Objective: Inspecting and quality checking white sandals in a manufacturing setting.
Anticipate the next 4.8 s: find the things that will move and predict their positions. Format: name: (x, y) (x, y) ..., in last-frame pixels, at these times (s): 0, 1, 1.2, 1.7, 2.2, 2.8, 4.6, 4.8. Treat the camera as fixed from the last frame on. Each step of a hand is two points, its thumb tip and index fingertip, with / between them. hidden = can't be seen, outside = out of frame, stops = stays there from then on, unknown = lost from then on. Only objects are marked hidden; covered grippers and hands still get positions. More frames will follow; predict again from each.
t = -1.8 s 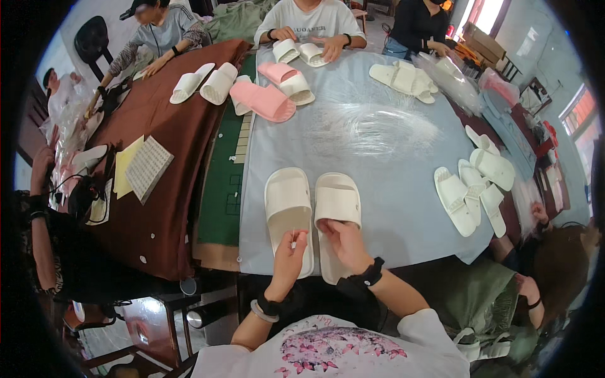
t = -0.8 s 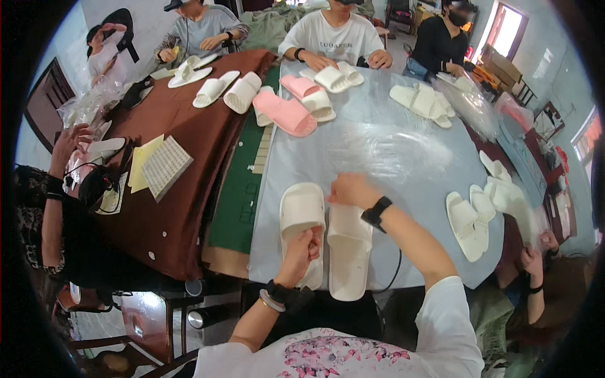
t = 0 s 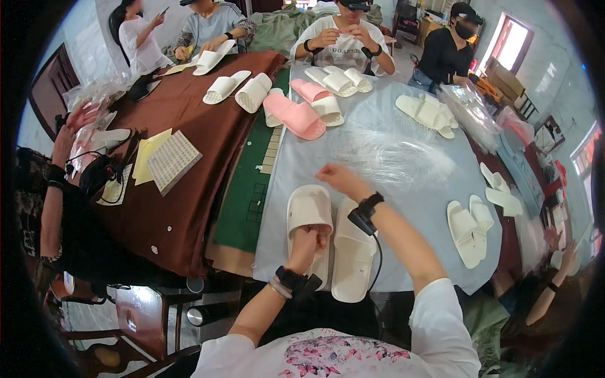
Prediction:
white slide sandal: (309, 232) (303, 252) stops
left hand: (318, 229)/(326, 226) (327, 202)/(326, 193) (326, 197)/(329, 193) (329, 207)/(329, 206) (330, 209)/(331, 208) (328, 208)/(328, 207) (319, 203)/(321, 202) (324, 205)/(325, 204)
right hand: (318, 175)/(320, 175) (336, 196)/(334, 193) (358, 191)/(353, 189) (342, 205)/(336, 203) (341, 207)/(339, 204) (345, 204)/(343, 201) (338, 208)/(336, 206) (349, 203)/(346, 201)

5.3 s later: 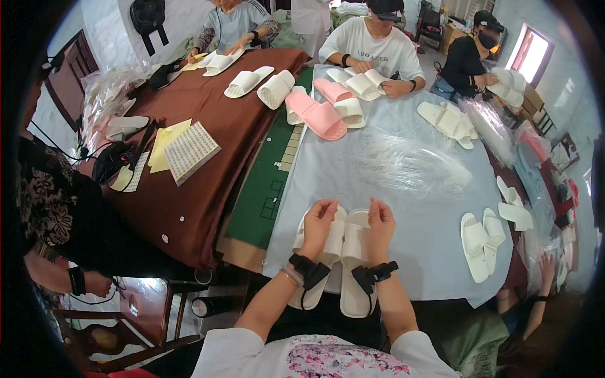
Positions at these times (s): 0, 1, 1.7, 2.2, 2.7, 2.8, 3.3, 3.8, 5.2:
white slide sandal: (317, 253) (317, 253) (317, 253) (317, 253) (317, 253) (317, 253) (317, 253) (317, 253) (352, 258)
white slide sandal: (357, 260) (357, 260) (357, 260) (357, 260) (357, 260) (357, 260) (357, 260) (357, 260) (397, 256)
left hand: (343, 210)/(344, 207) (343, 209)/(343, 206) (347, 213)/(347, 211) (345, 215)/(346, 213) (345, 216)/(345, 214) (344, 217)/(345, 214) (345, 218)/(345, 216) (344, 219)/(344, 216) (339, 255)/(334, 238)
right hand: (367, 206)/(364, 203) (365, 206)/(362, 204) (362, 209)/(359, 206) (361, 209)/(358, 206) (352, 213)/(350, 210) (355, 213)/(353, 210) (351, 214)/(350, 210) (350, 219)/(352, 217) (373, 275)/(379, 258)

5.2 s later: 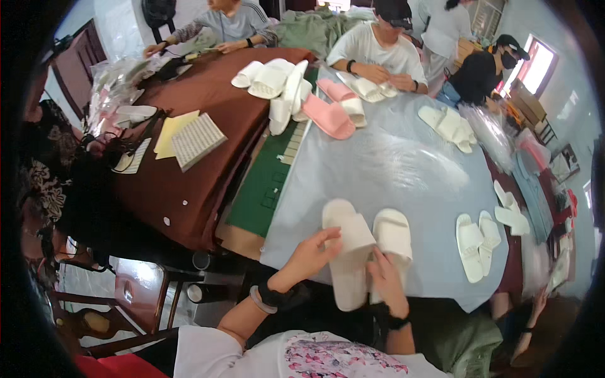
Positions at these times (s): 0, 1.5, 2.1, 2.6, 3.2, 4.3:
white slide sandal: (348, 249) (470, 215) stops
white slide sandal: (392, 249) (495, 228) stops
white slide sandal: (283, 106) (288, 101) (289, 142) (341, 247) (367, 261) (360, 243)
white slide sandal: (302, 98) (302, 98) (306, 110) (315, 197) (328, 205) (314, 231)
left hand: (335, 245)/(331, 230) (281, 111)/(285, 116) (298, 155)/(289, 131) (338, 251)/(337, 235) (311, 213)/(315, 200) (350, 272)/(357, 265)
right hand: (368, 268)/(375, 252) (434, 270)/(445, 258) (369, 276)/(369, 262) (367, 253)/(361, 245) (400, 244)/(389, 239) (421, 203)/(426, 207)

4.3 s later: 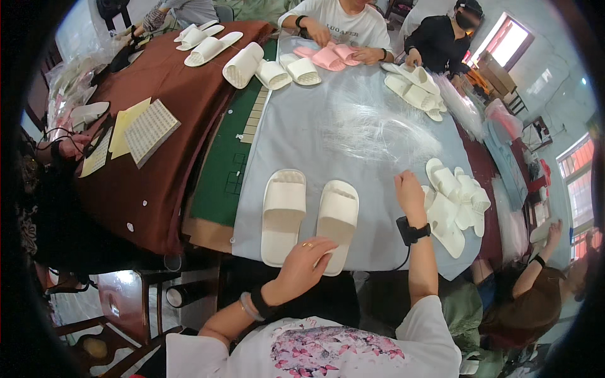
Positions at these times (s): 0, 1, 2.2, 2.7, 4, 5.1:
white slide sandal: (337, 223) (337, 223) (337, 223) (337, 223) (335, 224) (317, 220)
left hand: (328, 255)/(334, 246) (280, 259)/(291, 260) (281, 213)/(275, 199) (298, 161)/(301, 162) (339, 205)/(333, 205) (258, 156)/(270, 157)
right hand: (395, 174)/(400, 178) (406, 253)/(403, 257) (321, 176)/(319, 178) (331, 218)/(323, 214) (335, 216)/(331, 212) (324, 168)/(321, 170)

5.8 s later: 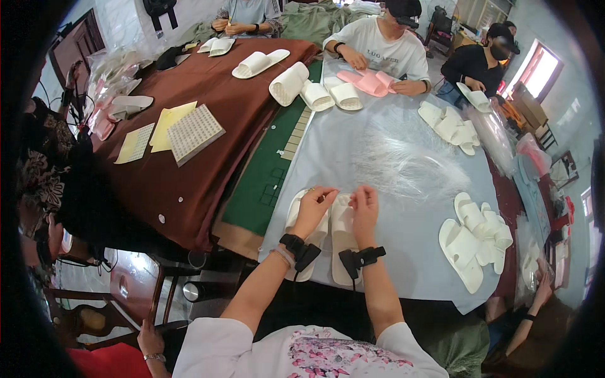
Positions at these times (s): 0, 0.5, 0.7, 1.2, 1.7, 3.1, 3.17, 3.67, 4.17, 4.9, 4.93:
white slide sandal: (345, 238) (345, 238) (345, 238) (345, 238) (345, 238) (345, 238) (345, 238) (345, 238) (353, 234) (500, 236) (499, 237)
white slide sandal: (306, 234) (306, 234) (306, 234) (306, 234) (306, 234) (306, 234) (306, 234) (306, 234) (306, 234) (477, 233) (480, 229)
white ribbed slide sandal: (289, 83) (289, 83) (289, 83) (289, 83) (289, 83) (289, 83) (289, 83) (289, 83) (289, 83) (310, 108) (311, 107)
left hand: (335, 195)/(336, 192) (337, 197)/(337, 195) (337, 198)/(337, 197) (339, 198)/(338, 198) (335, 195)/(336, 196) (334, 197)/(334, 200) (335, 199)/(335, 202) (330, 191)/(330, 195) (56, 122)/(59, 109) (306, 135)/(296, 130) (308, 131)/(297, 126)
right hand: (358, 189)/(356, 189) (352, 193)/(350, 193) (353, 193)/(352, 192) (355, 193)/(352, 193) (358, 193)/(356, 193) (354, 195)/(352, 196) (347, 196)/(344, 198) (354, 194)/(353, 193) (328, 270)/(333, 252) (483, 247)/(492, 240) (480, 253)/(490, 246)

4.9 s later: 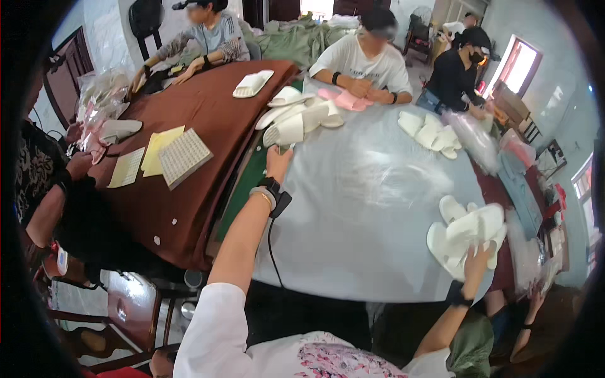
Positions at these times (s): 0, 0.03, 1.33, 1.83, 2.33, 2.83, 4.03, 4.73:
white ribbed slide sandal: (293, 128) (293, 126) (307, 246) (298, 264) (305, 265) stops
white ribbed slide sandal: (279, 113) (279, 113) (330, 202) (348, 256) (351, 264) (351, 264) (353, 261) (353, 272)
left hand: (291, 154)/(281, 149) (292, 150)/(281, 145) (323, 270)/(308, 238) (299, 274)/(292, 269) (304, 299)/(309, 301) (303, 300)/(293, 320) (349, 234)/(347, 227) (348, 235)/(349, 229)
right hand: (472, 244)/(480, 237) (470, 250)/(479, 243) (361, 211)/(359, 196) (367, 260)/(371, 245) (342, 290)/(322, 283) (395, 289)/(391, 283) (351, 256)/(353, 247) (361, 264)/(363, 253)

